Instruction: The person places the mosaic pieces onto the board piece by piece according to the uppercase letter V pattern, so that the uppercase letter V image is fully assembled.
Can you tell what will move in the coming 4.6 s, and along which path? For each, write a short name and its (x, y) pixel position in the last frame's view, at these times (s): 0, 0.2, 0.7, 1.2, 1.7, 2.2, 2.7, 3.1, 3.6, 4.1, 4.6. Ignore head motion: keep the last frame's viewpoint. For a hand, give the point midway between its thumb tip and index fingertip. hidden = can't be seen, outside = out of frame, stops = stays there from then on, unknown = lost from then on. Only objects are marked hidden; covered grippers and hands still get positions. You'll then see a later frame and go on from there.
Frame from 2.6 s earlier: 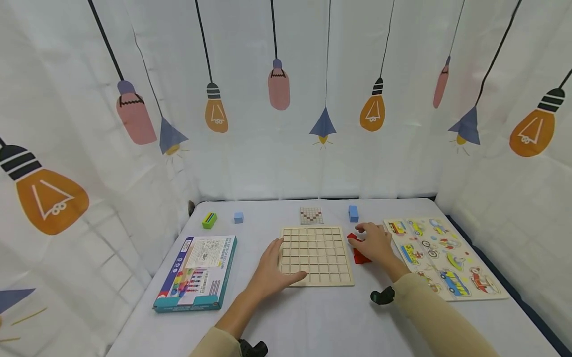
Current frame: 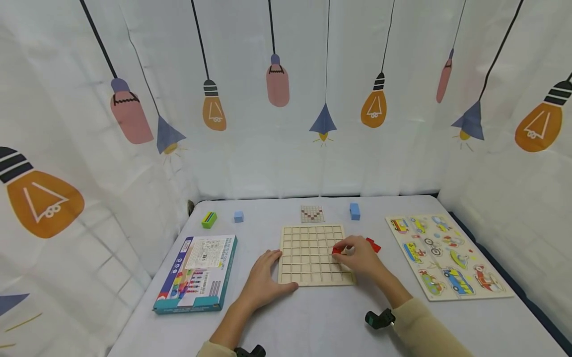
red square mosaic tile: (338, 250) (334, 252) (324, 259) (317, 265) stops
right hand: (325, 255) (322, 257) (311, 264) (304, 269) (303, 270) (305, 269) (315, 263) (331, 256) (344, 256) (348, 260) (349, 263)

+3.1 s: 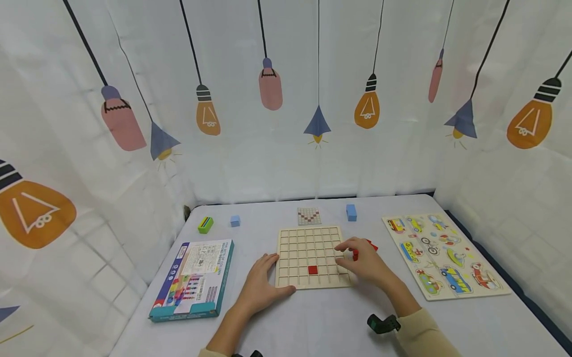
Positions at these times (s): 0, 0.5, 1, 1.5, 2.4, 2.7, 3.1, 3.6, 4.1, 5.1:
red square mosaic tile: (357, 259) (357, 259) (357, 259) (357, 260) (355, 255) (352, 255) (345, 255) (333, 256) (321, 257) (305, 259)
right hand: (328, 258) (341, 257) (345, 261) (347, 264) (343, 260) (341, 259) (334, 261) (321, 261) (308, 262) (291, 264)

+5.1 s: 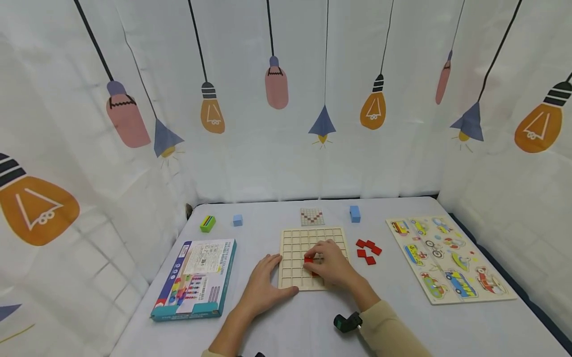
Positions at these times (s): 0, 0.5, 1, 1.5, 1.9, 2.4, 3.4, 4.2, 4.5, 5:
right hand: (295, 265) (292, 265) (292, 266) (295, 264) (304, 264) (314, 264) (339, 258) (351, 256) stops

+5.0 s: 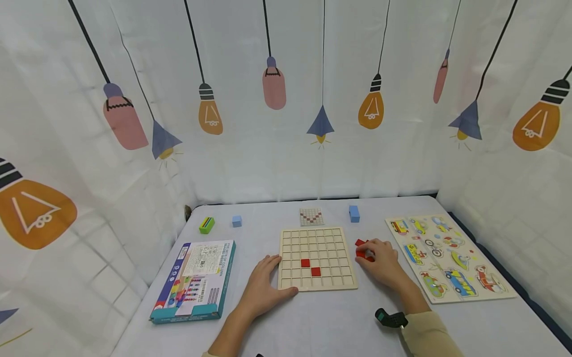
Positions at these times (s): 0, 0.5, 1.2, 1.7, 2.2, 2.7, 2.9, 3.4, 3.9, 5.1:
red square mosaic tile: (361, 253) (361, 253) (356, 251) (342, 253) (332, 254) (321, 255) (318, 255) (309, 256) (301, 254) (296, 253)
right hand: (349, 257) (349, 258) (344, 255) (330, 258) (318, 260) (308, 260) (304, 261) (295, 261) (288, 258) (282, 258)

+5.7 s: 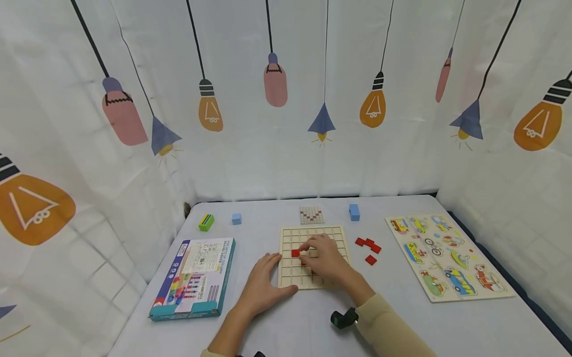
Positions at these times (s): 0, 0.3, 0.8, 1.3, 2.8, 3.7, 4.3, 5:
right hand: (290, 257) (297, 260) (305, 258) (314, 259) (351, 259) (360, 265) (359, 264) (352, 261)

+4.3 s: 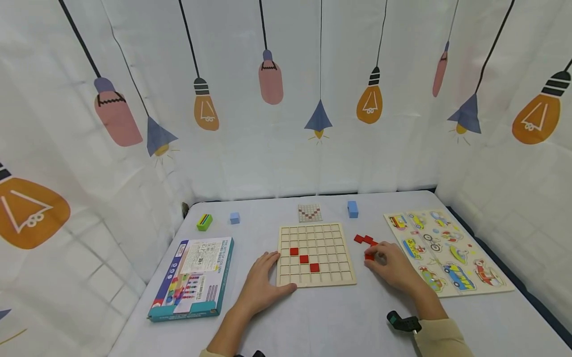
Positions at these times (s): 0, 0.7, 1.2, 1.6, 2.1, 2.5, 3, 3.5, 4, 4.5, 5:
red square mosaic tile: (369, 256) (362, 254) (350, 254) (343, 253) (334, 252) (328, 251) (316, 249) (305, 250) (293, 243) (287, 241) (285, 242)
right hand: (357, 261) (351, 259) (338, 259) (331, 258) (321, 257) (315, 256) (304, 254) (291, 254) (280, 247) (274, 246) (272, 247)

